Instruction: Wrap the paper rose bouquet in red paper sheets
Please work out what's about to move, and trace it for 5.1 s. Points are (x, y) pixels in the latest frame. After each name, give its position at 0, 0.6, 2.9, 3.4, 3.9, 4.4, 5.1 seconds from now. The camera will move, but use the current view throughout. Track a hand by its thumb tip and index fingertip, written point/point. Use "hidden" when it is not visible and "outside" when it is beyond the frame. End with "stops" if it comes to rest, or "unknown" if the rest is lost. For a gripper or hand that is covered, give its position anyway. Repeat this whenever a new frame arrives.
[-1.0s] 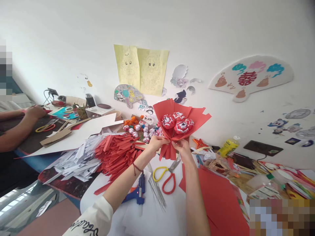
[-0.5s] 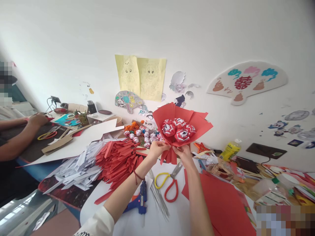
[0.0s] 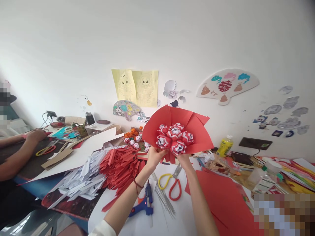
paper rose bouquet in red wrapping: (175, 136) (175, 145) (162, 154) (157, 158) (165, 156) (182, 156) (179, 159)
left hand: (168, 150)/(165, 154) (163, 161)/(161, 161) (161, 173)/(163, 169) (158, 180)/(159, 170) (163, 176)/(165, 171) (170, 173)/(176, 166) (171, 179)/(175, 167)

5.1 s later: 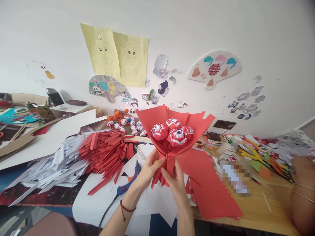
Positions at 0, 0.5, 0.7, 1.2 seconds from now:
paper rose bouquet in red wrapping: (172, 138) (172, 135) (162, 134) (137, 129)
red paper sheet: (202, 172) (202, 172) (202, 172) (197, 166)
left hand: (166, 156)/(168, 145) (176, 167)/(171, 154) (170, 160)/(167, 153) (153, 154)/(149, 150)
right hand: (163, 166)/(169, 151) (163, 168)/(175, 154) (169, 177)/(179, 156) (183, 167)/(185, 156)

